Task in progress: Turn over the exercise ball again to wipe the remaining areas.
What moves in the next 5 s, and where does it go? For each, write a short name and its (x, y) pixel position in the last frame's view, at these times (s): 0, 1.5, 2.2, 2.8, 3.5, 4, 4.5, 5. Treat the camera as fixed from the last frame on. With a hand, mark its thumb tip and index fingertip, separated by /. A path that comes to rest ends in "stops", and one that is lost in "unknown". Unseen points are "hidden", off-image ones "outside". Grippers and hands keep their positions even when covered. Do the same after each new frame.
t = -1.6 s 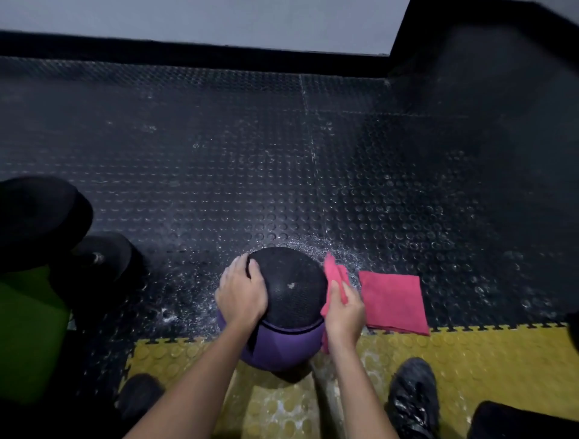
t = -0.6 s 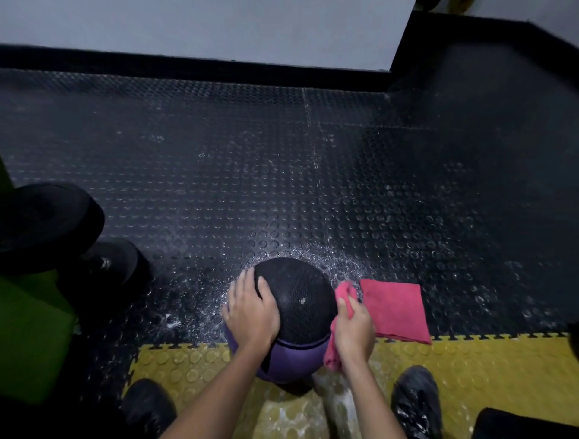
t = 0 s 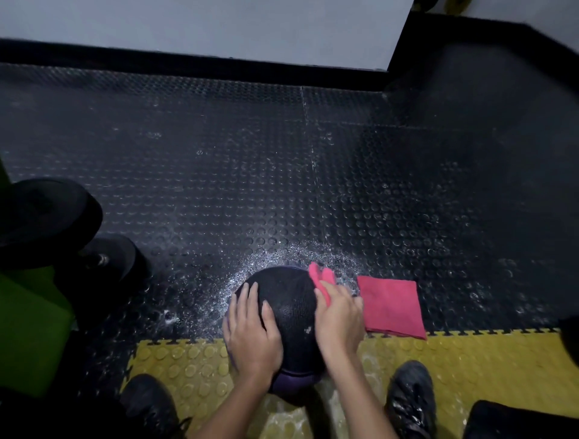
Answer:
purple and black exercise ball: (282, 329) (287, 343) (285, 337) (274, 335) (265, 328) (266, 326) stops
crumpled pink cloth: (323, 282) (271, 279) (354, 323) (299, 288) (313, 292) (321, 305) (284, 264) (285, 261)
left hand: (266, 300)/(256, 284) (275, 311)/(264, 303) (252, 303)/(241, 285) (226, 303)/(222, 293) (213, 305)/(210, 297) (215, 297)/(211, 285) (244, 279)/(229, 270) (247, 274)/(233, 266)
right hand: (320, 287)/(323, 277) (273, 276)/(266, 274) (344, 291)/(344, 287) (291, 297)/(292, 286) (313, 288)/(312, 279) (319, 288)/(315, 279) (287, 260)/(285, 257) (286, 257)/(284, 252)

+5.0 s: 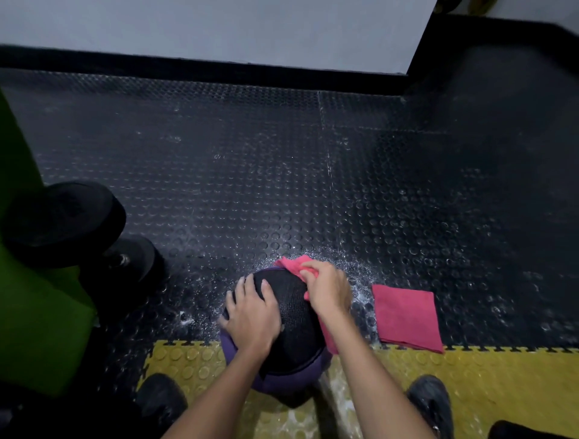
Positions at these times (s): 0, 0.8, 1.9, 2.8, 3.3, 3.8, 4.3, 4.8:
purple and black exercise ball: (280, 330) (279, 323) (277, 338) (244, 327) (232, 317) (232, 312) (243, 321) (240, 322)
crumpled pink cloth: (299, 270) (289, 278) (276, 293) (343, 343) (240, 308) (232, 297) (268, 301) (265, 298)
left hand: (261, 281)/(248, 272) (260, 271)/(250, 265) (256, 294)/(247, 278) (237, 268)/(237, 267) (202, 270)/(194, 266) (197, 274)/(182, 274) (226, 281)/(203, 278) (220, 290)/(196, 288)
right hand: (301, 265)/(299, 260) (290, 279)/(288, 273) (277, 302)/(274, 298) (348, 304)/(351, 299) (240, 307)/(241, 283) (227, 310)/(228, 291) (265, 310)/(269, 293) (264, 305)/(270, 287)

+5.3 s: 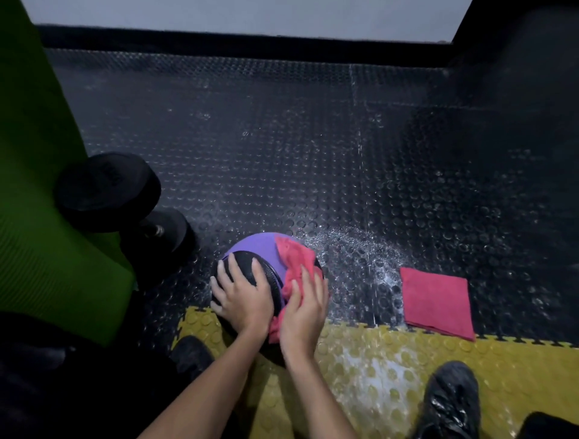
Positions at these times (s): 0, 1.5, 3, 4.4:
purple and black exercise ball: (268, 293) (290, 312) (286, 325) (287, 337)
crumpled pink cloth: (296, 270) (362, 269) (315, 273) (352, 313)
left hand: (256, 261)/(232, 255) (267, 276)/(251, 262) (257, 283)/(254, 268) (265, 288)/(264, 269)
right hand: (293, 279)/(299, 265) (367, 241)/(366, 223) (326, 277)/(321, 270) (360, 254)/(358, 233)

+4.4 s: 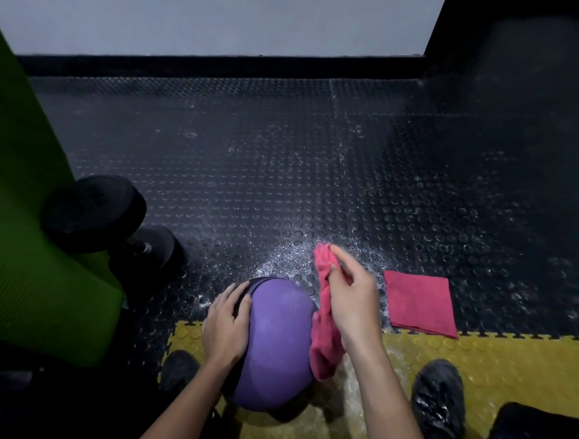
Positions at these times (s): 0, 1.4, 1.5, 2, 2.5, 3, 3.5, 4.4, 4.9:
purple and black exercise ball: (270, 344) (270, 345) (267, 344) (256, 336) (247, 323) (256, 316) (258, 311) (263, 291) (271, 281)
crumpled pink cloth: (326, 315) (319, 338) (324, 334) (334, 334) (281, 286) (301, 304) (286, 267) (283, 258) (307, 255)
left hand: (246, 297)/(247, 279) (244, 296)/(246, 282) (243, 298)/(246, 282) (245, 283)/(242, 270) (250, 272)/(244, 260) (258, 275)/(253, 257) (258, 275)/(246, 255) (261, 252)/(242, 239) (271, 235)/(252, 228)
right hand: (331, 259)/(329, 239) (261, 299)/(262, 283) (258, 295)/(261, 279) (341, 304)/(334, 307) (282, 276)/(283, 271) (305, 283)/(299, 280) (286, 258)/(283, 257) (282, 264)/(284, 253) (298, 252)/(303, 244)

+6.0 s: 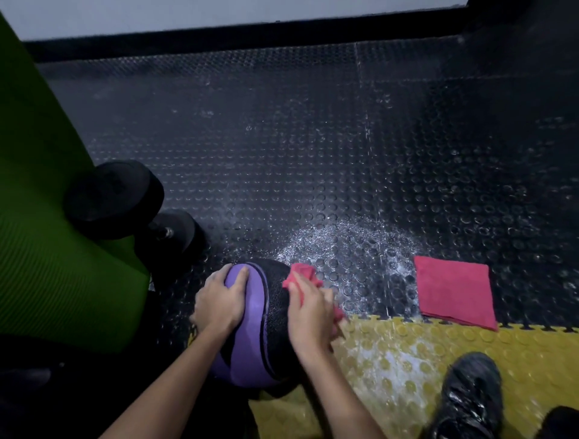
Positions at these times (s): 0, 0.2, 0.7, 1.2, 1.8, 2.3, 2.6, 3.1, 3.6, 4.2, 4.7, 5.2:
purple and black exercise ball: (260, 324) (258, 323) (259, 322) (258, 319) (259, 304) (262, 299) (261, 295) (260, 293) (275, 307) (277, 344) (249, 328) (255, 317)
crumpled pink cloth: (304, 281) (287, 271) (283, 263) (316, 320) (311, 285) (312, 283) (319, 285) (305, 270) (325, 272) (355, 297) (273, 283) (284, 279)
left hand: (242, 265)/(234, 260) (240, 266)/(230, 260) (243, 265)/(232, 259) (241, 261)/(235, 257) (229, 246)/(227, 247) (245, 246)/(239, 239) (238, 240)/(234, 238) (236, 242)/(231, 239) (280, 266)/(268, 247) (278, 329)/(288, 298) (236, 290)/(234, 264) (249, 264)/(249, 251)
right hand: (292, 277)/(291, 266) (280, 266)/(279, 259) (285, 260)/(280, 254) (324, 296)/(320, 291) (296, 284)/(304, 269) (300, 284)/(305, 270) (315, 285)/(317, 274) (293, 275)/(292, 260) (309, 272)/(306, 258) (364, 269)/(359, 269) (256, 290)/(246, 276) (263, 287)/(261, 271)

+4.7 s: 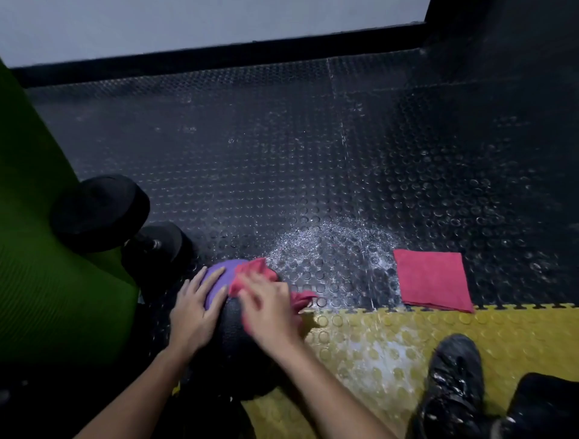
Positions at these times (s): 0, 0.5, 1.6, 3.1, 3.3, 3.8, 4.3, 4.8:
purple and black exercise ball: (239, 326) (244, 315) (247, 311) (248, 308) (248, 308) (247, 308) (249, 298) (250, 280)
crumpled pink cloth: (259, 279) (269, 275) (283, 267) (291, 267) (269, 263) (267, 267) (282, 258) (265, 254)
left hand: (224, 289)/(222, 267) (236, 265)/(235, 253) (237, 262)/(238, 252) (238, 261)/(236, 252) (236, 260)/(235, 251) (233, 258)/(234, 249) (243, 241)/(239, 235) (230, 230)/(230, 228)
right hand: (243, 286)/(233, 274) (250, 284)/(248, 270) (279, 261)/(273, 255) (285, 253)/(280, 250) (262, 264)/(258, 257) (259, 275)/(254, 268) (276, 258)/(274, 246) (252, 258)/(251, 252)

